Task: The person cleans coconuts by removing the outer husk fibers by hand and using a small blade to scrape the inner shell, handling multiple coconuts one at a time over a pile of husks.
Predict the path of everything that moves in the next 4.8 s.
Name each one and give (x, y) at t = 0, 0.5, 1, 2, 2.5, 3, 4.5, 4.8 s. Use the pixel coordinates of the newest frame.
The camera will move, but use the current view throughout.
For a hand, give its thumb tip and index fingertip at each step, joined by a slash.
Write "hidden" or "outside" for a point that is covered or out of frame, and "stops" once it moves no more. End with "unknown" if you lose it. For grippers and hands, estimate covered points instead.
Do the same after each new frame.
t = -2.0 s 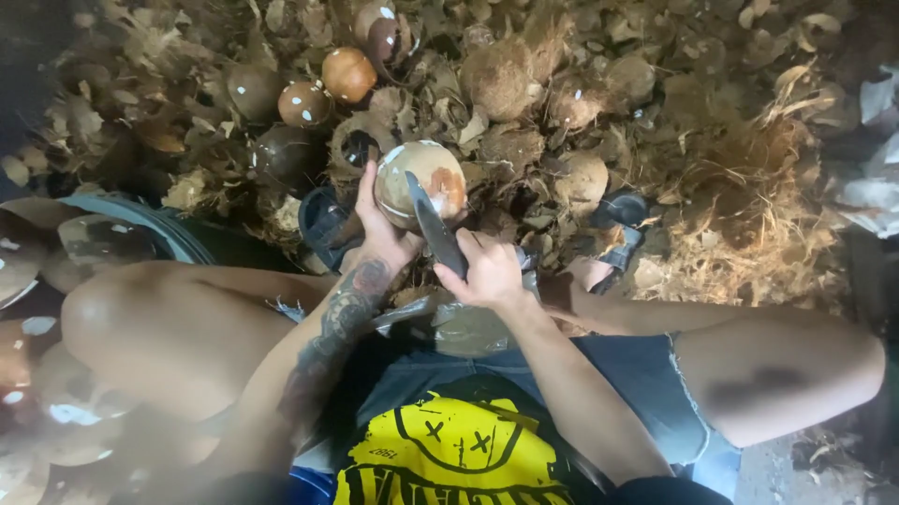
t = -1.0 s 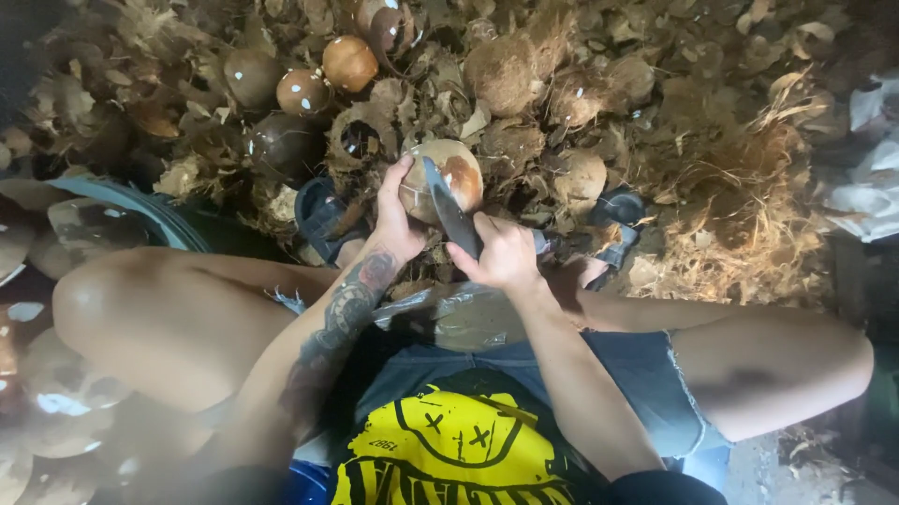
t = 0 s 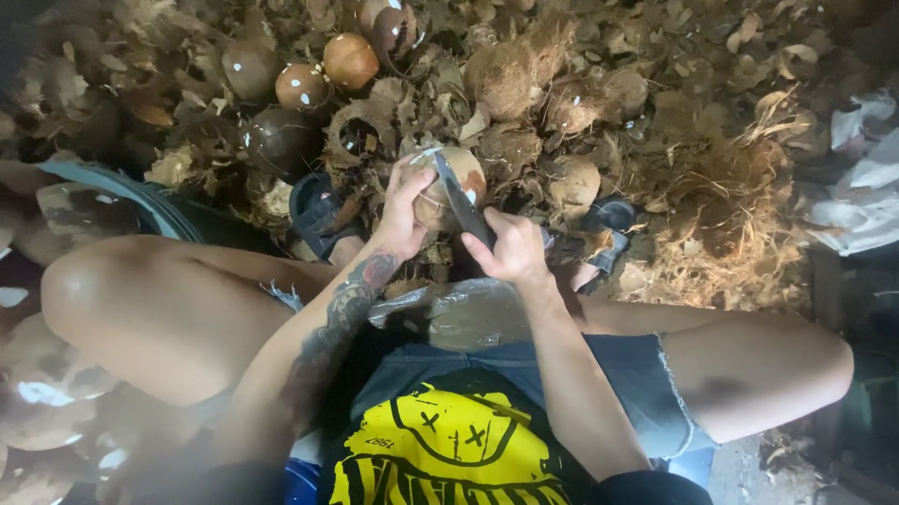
shelled coconut with white nicks: (447, 188) (445, 196) (439, 196) (390, 167) (396, 167) (305, 35) (339, 74) (350, 70)
curved knife: (466, 210) (550, 176) (519, 187) (471, 204) (477, 235) stops
left hand: (431, 171)/(422, 155) (431, 176)/(424, 149) (416, 169)/(411, 162) (370, 136)/(356, 145) (409, 145)/(366, 136) outside (357, 96)/(353, 67) (373, 93)/(368, 62)
right hand: (463, 240)/(489, 238) (542, 196)/(540, 217) (495, 189)/(493, 207) (466, 242)/(478, 212) (413, 191)/(446, 128) (327, 92)/outside (629, 108)/(631, 110) (575, 180)/(589, 144)

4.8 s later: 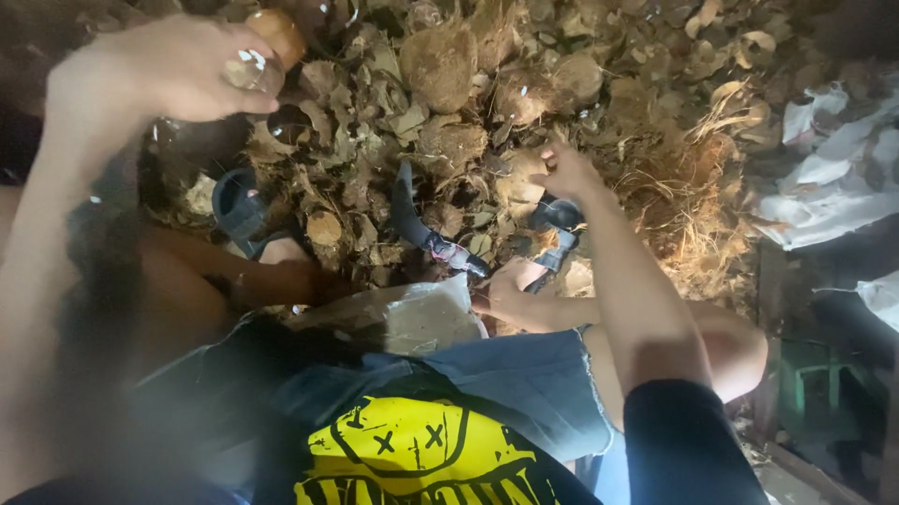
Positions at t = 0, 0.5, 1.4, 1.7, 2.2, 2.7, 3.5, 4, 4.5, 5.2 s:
fibrous tan coconut: (520, 180) (512, 181) (545, 121) (453, 144) (408, 180) (424, 189) (425, 191) (432, 166) (396, 144) (409, 154)
left hand: (277, 100)/(276, 59) (288, 74)/(292, 43) (406, 168)/(444, 26) (456, 218)/(462, 88) (409, 178)/(407, 130) (445, 201)/(436, 144) (430, 246)/(436, 128) (445, 176)/(420, 109) (386, 110)/(377, 77) (400, 135)/(396, 84)
right hand: (527, 180)/(543, 140) (486, 193)/(516, 146) (620, 111)/(522, 129) (523, 143)/(446, 173) (434, 150)/(449, 119) (440, 125)/(440, 129) (492, 99)/(486, 118) (510, 98)/(540, 98) (452, 72)/(442, 63) (451, 70)/(460, 60)

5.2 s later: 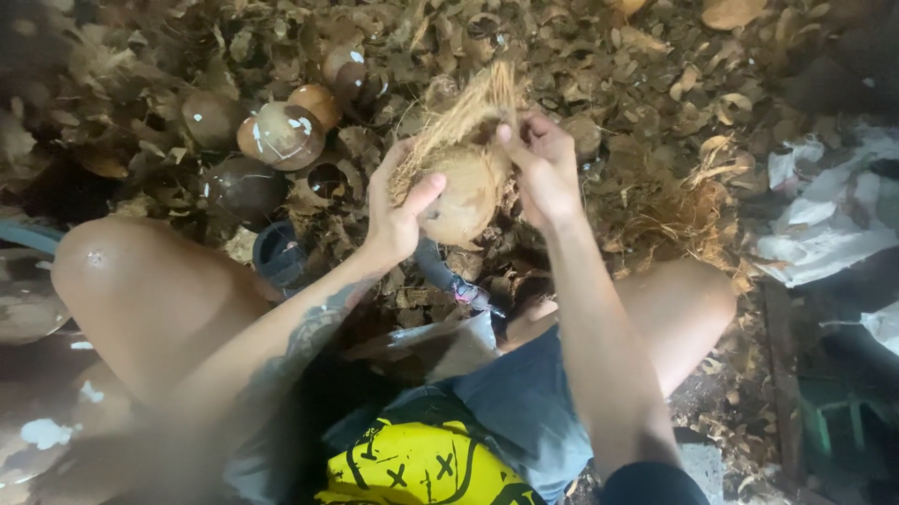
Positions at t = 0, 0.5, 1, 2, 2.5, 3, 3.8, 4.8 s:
fibrous tan coconut: (455, 194) (484, 205) (404, 185) (455, 219) (446, 261) (464, 255) (472, 227) (397, 220)
tuft of husk fibers: (471, 112) (597, 138) (751, 159) hidden hidden hidden hidden hidden
tuft of husk fibers: hidden hidden hidden hidden hidden hidden (591, 166) (544, 159)
left hand: (449, 178)/(443, 136) (472, 192)/(463, 148) (367, 164)/(389, 135) (457, 189)/(448, 162) (461, 292)/(469, 222) (485, 303)/(465, 234) (469, 286)/(455, 181) (417, 266)/(382, 167)
right hand: (490, 124)/(495, 116) (586, 120)/(566, 118) (734, 155)/(780, 157) (469, 219)/(487, 178) (441, 226)/(457, 190) (452, 189)/(454, 200) (661, 141)/(636, 138) (552, 142)/(548, 142)

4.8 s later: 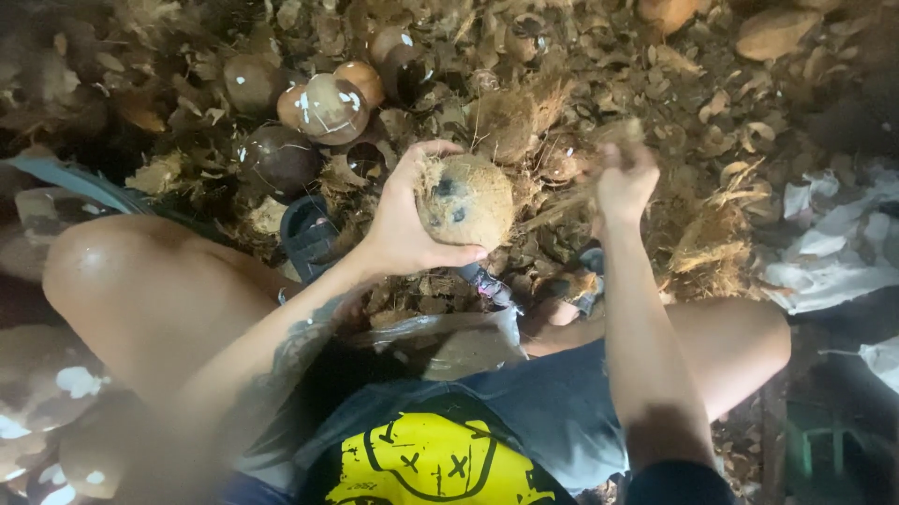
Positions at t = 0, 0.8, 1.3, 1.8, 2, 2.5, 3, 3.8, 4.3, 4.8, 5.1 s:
fibrous tan coconut: (465, 203) (487, 186) (493, 230) (503, 231) (497, 233) (491, 249) (499, 243) (506, 244) (505, 234) (493, 175) (469, 185)
tuft of husk fibers: (597, 161) (508, 258) (523, 220) (585, 172) (669, 160) (531, 193) (539, 202) (559, 208) (580, 196) (567, 201) (515, 219)
left hand: (480, 252)/(457, 148) (502, 198)/(474, 132) (501, 280)/(499, 195) (501, 282)/(523, 186) (496, 282)/(516, 184) (481, 294)/(508, 204) (489, 297)/(514, 211) (490, 302)/(518, 206) (484, 291)/(517, 191) (456, 144)/(493, 124) (465, 149)/(446, 153)
right hand: (608, 146)/(604, 145) (538, 193)/(534, 183) (480, 229)/(493, 182) (567, 170)/(580, 170) (640, 151)/(648, 153) (515, 205)/(522, 199) (531, 206)/(525, 195) (548, 198)/(540, 196) (551, 203)/(549, 202) (550, 212)/(553, 205) (511, 211)/(518, 187)

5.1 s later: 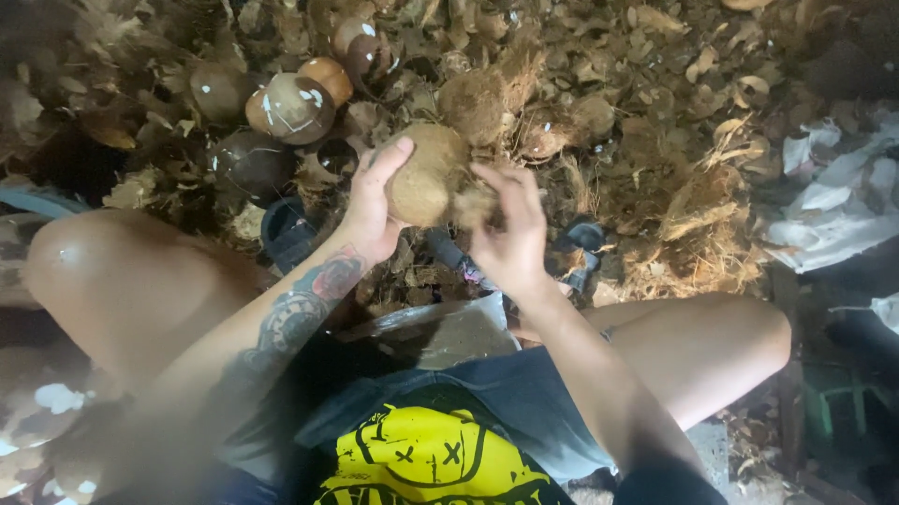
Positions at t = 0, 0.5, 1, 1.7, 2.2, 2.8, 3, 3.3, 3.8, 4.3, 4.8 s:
curved knife: (452, 255) (452, 255) (452, 255) (452, 255) (452, 255) (450, 250) (466, 223) (560, 241) (491, 260) (481, 251) (473, 259)
fibrous tan coconut: (426, 174) (429, 183) (401, 153) (443, 193) (413, 192) (380, 161) (379, 159) (389, 171) (392, 194) (396, 179) (396, 184)
tuft of husk fibers: (475, 205) (622, 160) hidden hidden hidden hidden hidden hidden hidden hidden hidden
left hand: (411, 138)/(404, 144) (374, 142)/(430, 124) (348, 112)/(389, 86) (426, 166)/(451, 142) (387, 159)/(411, 147) (341, 128)/(372, 123) (345, 127)/(374, 124) (360, 138)/(378, 137) (380, 162)/(373, 157) (377, 153)/(383, 140) (383, 152)/(388, 136)
right hand: (471, 197)/(473, 172) (644, 175)/(636, 139) (647, 237)/(641, 237) (477, 199)/(480, 155) (492, 236)/(489, 234) (474, 283)/(484, 270) (474, 284)/(486, 281) (481, 330)/(485, 328) (451, 333)/(451, 351) (466, 311)/(455, 325) (456, 317)/(453, 327)

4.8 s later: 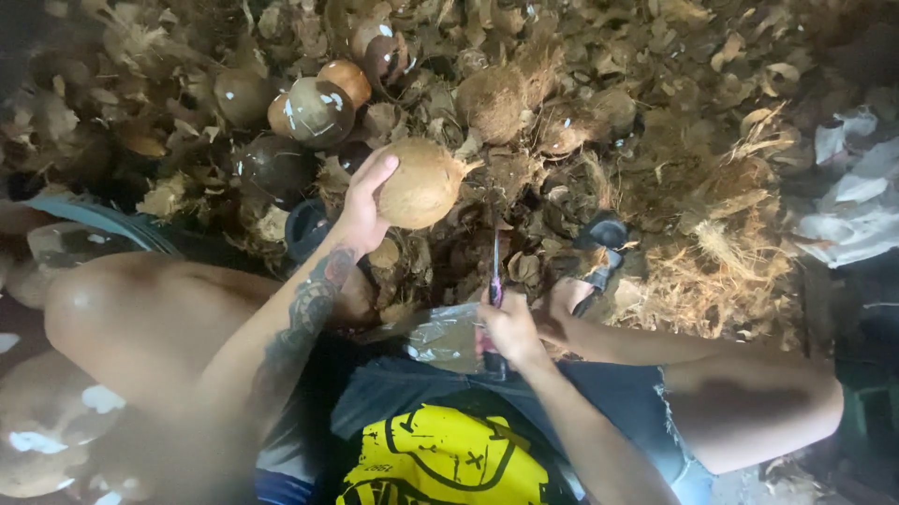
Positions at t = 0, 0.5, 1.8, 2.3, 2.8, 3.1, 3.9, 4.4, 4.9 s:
curved knife: (496, 260) (464, 263) (479, 279) (474, 261) (634, 378) (520, 266) (609, 314) (482, 273) (499, 270)
fibrous tan coconut: (416, 184) (416, 196) (409, 196) (413, 197) (412, 210) (411, 192) (412, 206) stops
left hand: (403, 152)/(407, 136) (409, 164)/(408, 151) (377, 160)/(410, 160) (400, 164)/(423, 173) (386, 178)/(419, 187) (363, 150)/(420, 154) (389, 176)/(420, 170) (398, 164)/(418, 171) (386, 153)/(422, 161)
right hand: (477, 315)/(473, 325) (461, 318)/(463, 328) (461, 325)/(460, 333) (469, 328)/(472, 346) (530, 344)/(499, 361) (487, 328)/(484, 346) (472, 351)/(486, 355) (464, 353)/(466, 361) (478, 320)/(477, 332)

